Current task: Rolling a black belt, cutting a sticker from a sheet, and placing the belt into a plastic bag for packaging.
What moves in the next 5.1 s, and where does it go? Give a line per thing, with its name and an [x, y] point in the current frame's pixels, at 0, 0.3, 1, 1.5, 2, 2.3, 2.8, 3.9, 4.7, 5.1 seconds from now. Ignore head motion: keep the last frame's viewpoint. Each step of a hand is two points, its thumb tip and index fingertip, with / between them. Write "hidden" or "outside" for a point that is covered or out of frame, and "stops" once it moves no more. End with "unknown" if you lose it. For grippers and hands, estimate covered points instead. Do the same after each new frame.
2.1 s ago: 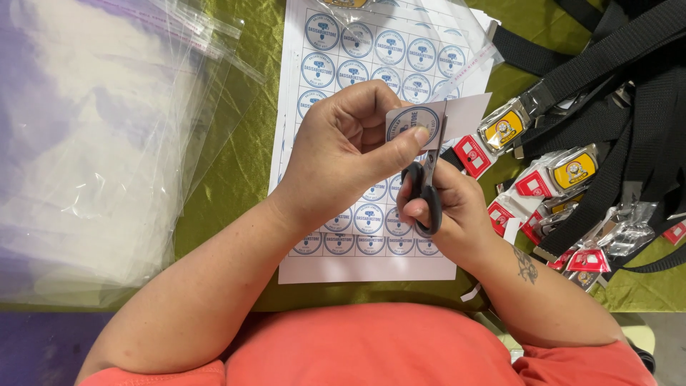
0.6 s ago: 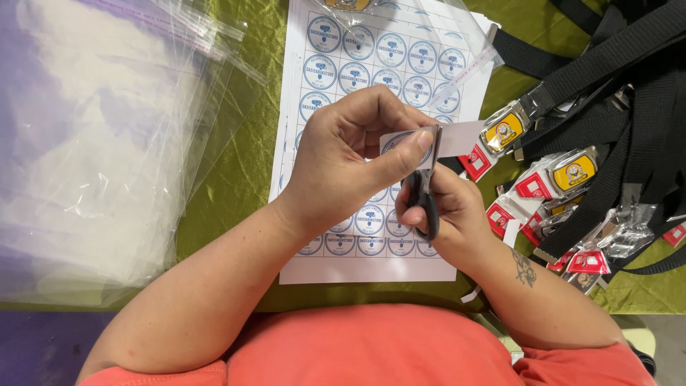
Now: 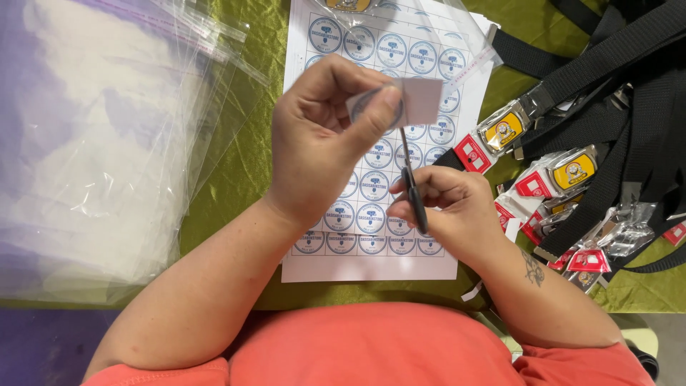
black-handled scissors: [411, 180] [377, 180] stops
cut-out blue logo sticker: [375, 109] [356, 99] [420, 142] [504, 115] [474, 130] [453, 152] hidden [393, 54] [379, 53] [360, 53]
white paper offcut: [422, 101] [407, 87] hidden hidden hidden hidden hidden hidden hidden hidden
rolled black belt: [347, 6] [347, 6] [347, 6] [347, 6] [347, 6] [347, 6] [347, 6] [347, 6] outside outside
clear plastic bag: [413, 29] [413, 29] [413, 29] [413, 29] [413, 29] [413, 29] [413, 29] [375, 36] [368, 26] [373, 27]
left hand: [393, 99]/[378, 103] [377, 89]/[360, 93] [432, 146]/[428, 138] [422, 140]/[425, 126] [439, 162]/[436, 142] [433, 159]/[432, 157] [335, 67]/outside [303, 49]/outside [341, 73]/outside [358, 72]/[361, 12]
right hand: [389, 210]/[398, 194] [391, 201]/[418, 189] [476, 223]/[473, 199] [497, 127]/[506, 107] [491, 135]/[484, 130] [462, 154]/[457, 145] [457, 102]/[447, 85] [404, 62]/[396, 56] [390, 64]/[392, 47] [381, 64]/[375, 45]

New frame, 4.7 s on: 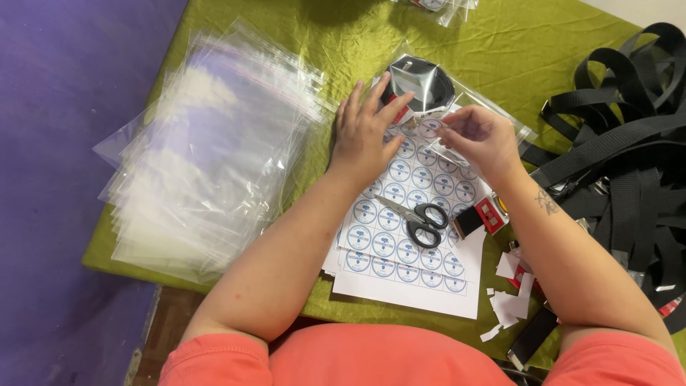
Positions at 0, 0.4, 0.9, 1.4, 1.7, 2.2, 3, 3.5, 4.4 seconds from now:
cut-out blue logo sticker: [430, 129] [415, 128] [408, 122] [401, 116] [400, 116] [399, 115] hidden hidden hidden
rolled black belt: [419, 88] [418, 87] [420, 87] [422, 88] [422, 88] [422, 87] [425, 97] [424, 115] [423, 129]
clear plastic bag: [446, 105] [448, 106] [449, 110] [449, 112] [451, 112] [449, 112] [477, 112] [479, 128] [480, 125]
left hand: [399, 139]/[411, 94] [413, 139]/[422, 103] [419, 142]/[428, 112] [421, 142]/[407, 83] [420, 142]/[406, 84] [419, 142]/[407, 90] [407, 148]/[416, 108] [385, 158]/[381, 157] [421, 57]/[403, 65]
right hand: [437, 136]/[439, 126] [430, 136]/[427, 124] [423, 129]/[426, 125] [433, 136]/[422, 121] [436, 138]/[422, 122] [431, 139]/[410, 124] [558, 164]/[540, 151] [482, 133]/[469, 145] [471, 138]/[463, 146]

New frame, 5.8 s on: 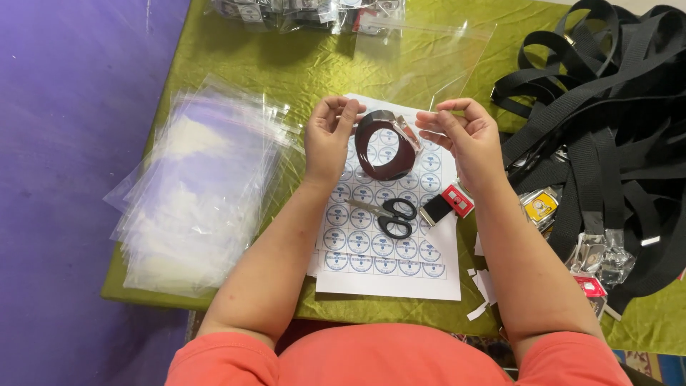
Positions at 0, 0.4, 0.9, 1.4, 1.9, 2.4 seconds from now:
rolled black belt: [386, 145] [386, 150] [383, 155] [378, 167] [378, 168] [399, 112]
clear plastic bag: [405, 105] [398, 110] [396, 113] [381, 148] [379, 157] [401, 108]
left hand: [353, 102]/[353, 108] [350, 102]/[347, 111] [347, 102]/[345, 117] [341, 111]/[333, 130] [358, 109]/[353, 119] [385, 114]/[359, 102]
right hand: [441, 110]/[439, 109] [444, 110]/[441, 116] [445, 110]/[442, 104] [438, 131]/[423, 125] [404, 167]/[410, 140] [430, 113]/[426, 118]

